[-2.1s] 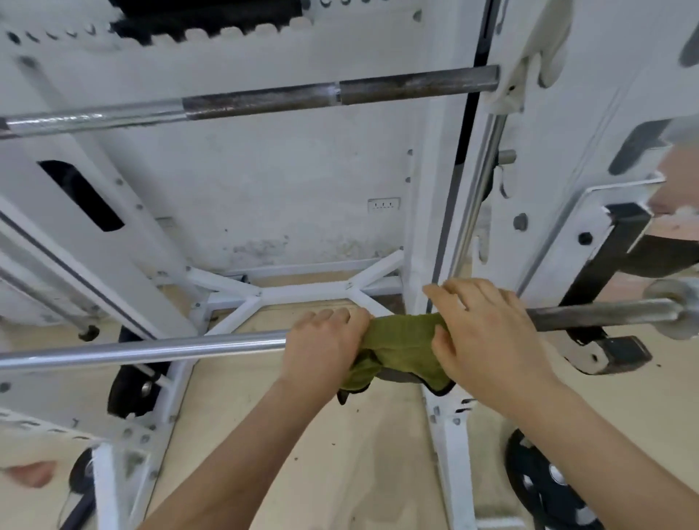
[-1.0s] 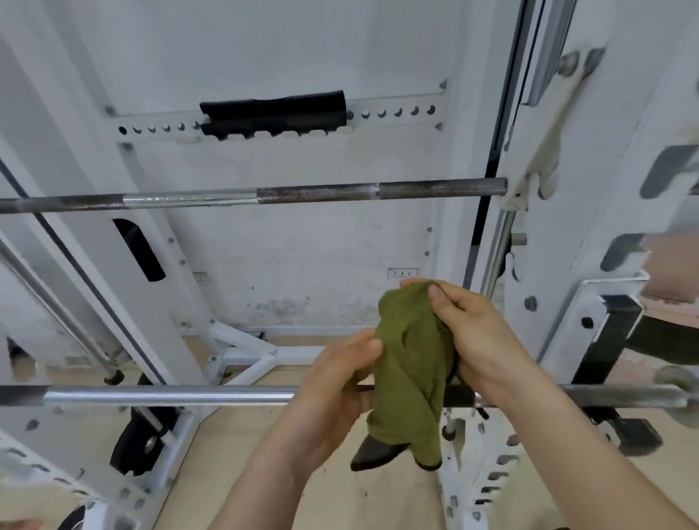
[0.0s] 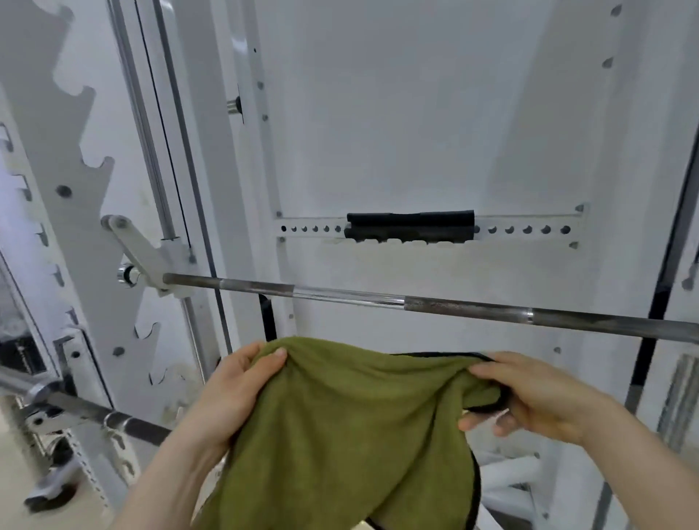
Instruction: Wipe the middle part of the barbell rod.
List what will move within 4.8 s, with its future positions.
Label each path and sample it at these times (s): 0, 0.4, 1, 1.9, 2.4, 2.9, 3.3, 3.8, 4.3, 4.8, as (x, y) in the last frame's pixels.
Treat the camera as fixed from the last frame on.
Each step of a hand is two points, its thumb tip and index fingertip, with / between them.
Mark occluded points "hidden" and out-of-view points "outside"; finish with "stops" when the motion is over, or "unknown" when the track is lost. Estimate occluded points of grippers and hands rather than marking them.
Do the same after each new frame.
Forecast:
green and gray cleaning cloth: (355, 437) (344, 326) (379, 314) (383, 319) (423, 341) (346, 337) (304, 324) (398, 349) (308, 321) (204, 317)
left hand: (287, 347)/(300, 352) (324, 354)/(324, 327) (345, 340)/(355, 313) (352, 310)/(353, 302) (408, 309)/(403, 297) (347, 311)/(338, 308) (311, 299)/(298, 295) (374, 310)/(377, 295) (296, 297)/(296, 291) (197, 288)/(206, 280)
right hand: (466, 377)/(456, 391) (397, 242)/(400, 233) (396, 268)/(407, 272) (428, 282)/(442, 303) (428, 285)/(441, 303) (360, 311)/(369, 293) (326, 302)/(332, 297) (431, 319)/(434, 313) (328, 302)/(332, 299) (227, 287)/(222, 286)

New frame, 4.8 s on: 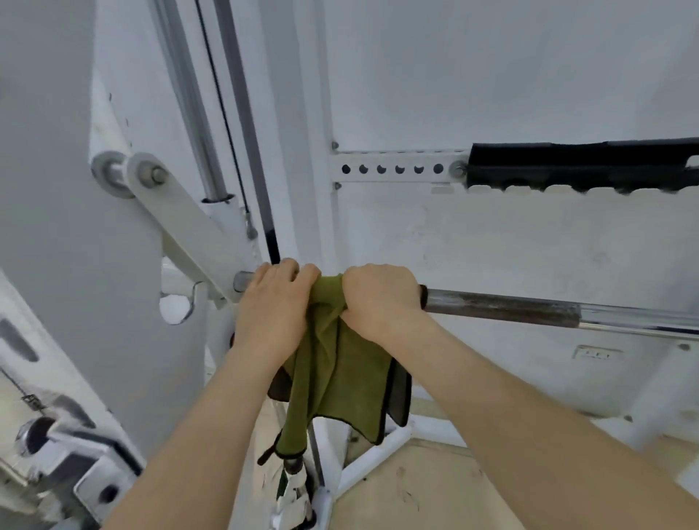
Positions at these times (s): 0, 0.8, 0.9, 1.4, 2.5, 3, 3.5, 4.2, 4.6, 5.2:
green and gray cleaning cloth: (336, 361) (431, 373) (424, 367) (271, 353) (317, 365) (434, 362) outside (566, 388) outside outside
left hand: (298, 300)/(312, 282) (398, 317)/(409, 286) (380, 316)/(388, 265) (238, 314)/(238, 261) (272, 301)/(277, 269) (441, 312)/(422, 288) outside (518, 332)/(511, 293) outside outside
right hand: (361, 295)/(367, 299) (414, 327)/(437, 308) (391, 315)/(407, 302) (258, 275)/(256, 270) (305, 284)/(309, 282) (445, 294)/(446, 290) outside (586, 315)/(592, 315) outside outside

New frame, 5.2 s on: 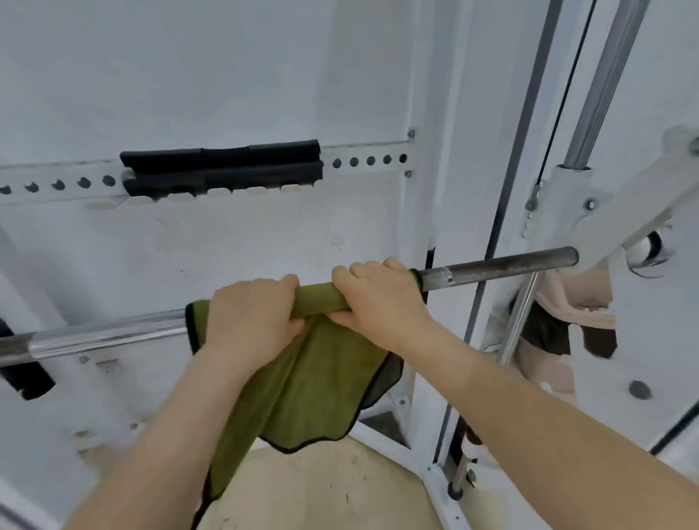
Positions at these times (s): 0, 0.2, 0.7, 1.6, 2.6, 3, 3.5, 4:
green and gray cleaning cloth: (308, 366) (407, 333) (529, 326) (422, 331) (539, 330) (456, 305) (509, 299) (490, 340)
left hand: (294, 316)/(278, 312) (384, 284)/(374, 282) (531, 260)/(530, 248) (389, 293)/(371, 282) (330, 252)/(320, 278) (284, 275)/(262, 305) (280, 275)/(267, 304) (281, 274)/(264, 293)
right hand: (321, 309)/(343, 291) (420, 290)/(435, 274) (564, 284)/(572, 263) (540, 272)/(530, 270) (513, 277)/(523, 267) (359, 302)/(366, 293) (426, 284)/(433, 285) (446, 279)/(458, 277)

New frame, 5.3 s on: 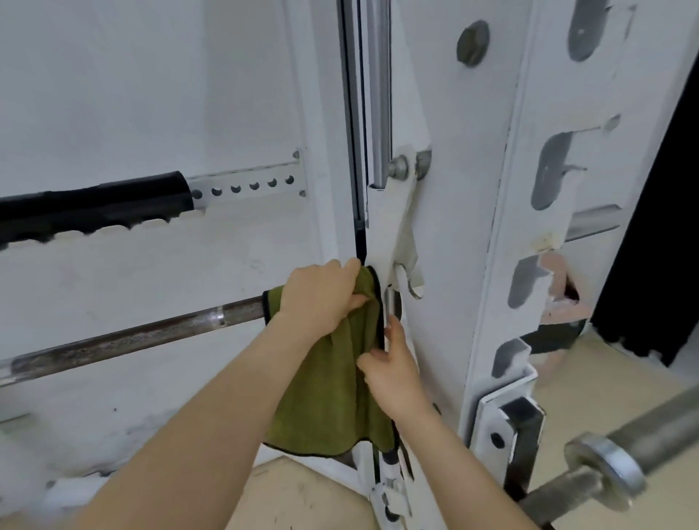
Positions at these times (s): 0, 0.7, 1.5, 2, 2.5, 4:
green and gray cleaning cloth: (333, 372) (425, 481) outside (689, 212) (521, 261) (535, 284)
left hand: (367, 290)/(345, 275) (433, 455)/(438, 379) outside (646, 234)/(666, 246) (543, 289)/(525, 256) (500, 272)/(480, 226)
right hand: (360, 357)/(367, 310) (435, 413)/(421, 412) outside (607, 113)/(633, 20) (462, 273)/(452, 248) (505, 266)/(500, 239)

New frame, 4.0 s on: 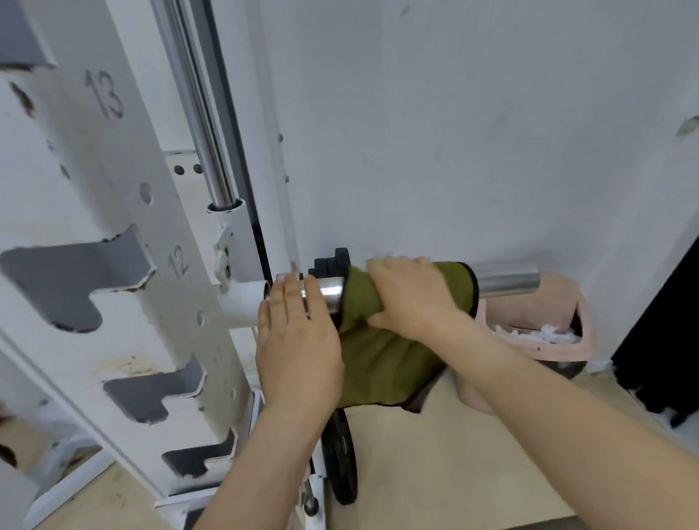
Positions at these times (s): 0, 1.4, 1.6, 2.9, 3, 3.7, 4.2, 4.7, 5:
green and gray cleaning cloth: (395, 344) (457, 327) (421, 326) (389, 312) (410, 306) (499, 309) (372, 318) (383, 397) (336, 311)
left hand: (320, 330)/(307, 270) (365, 308)/(368, 278) (360, 318)/(352, 259) (312, 318)/(300, 265) (316, 345)/(308, 292) (317, 324)/(313, 265) (332, 315)/(324, 261) (325, 339)/(311, 280) (306, 337)/(289, 280)
right hand: (367, 315)/(370, 281) (404, 313)/(409, 290) (365, 326)/(360, 315) (347, 262)/(359, 281) (382, 260)/(393, 272) (487, 246)/(493, 268) (394, 297)/(379, 292) (333, 281)/(352, 295) (292, 218)/(286, 231)

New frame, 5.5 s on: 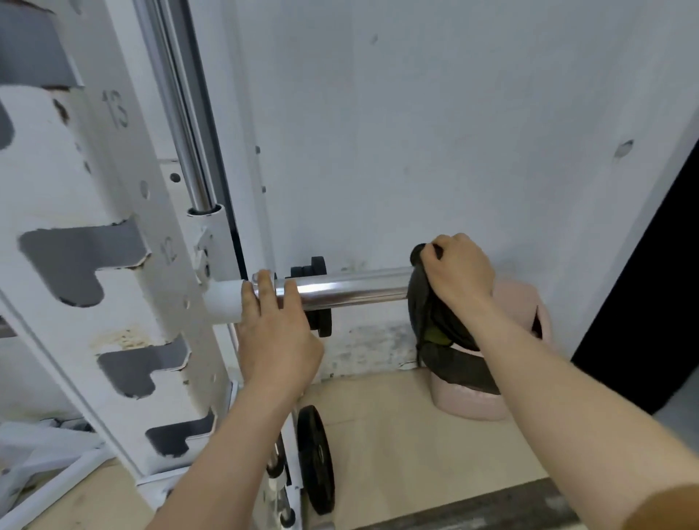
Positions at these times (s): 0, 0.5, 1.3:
green and gray cleaning cloth: (435, 311) (407, 325) (306, 368)
left hand: (297, 327)/(286, 274) (311, 356)/(311, 298) (312, 434)/(321, 392)
right hand: (432, 242)/(433, 252) (410, 262)/(410, 259) (324, 301)/(307, 313)

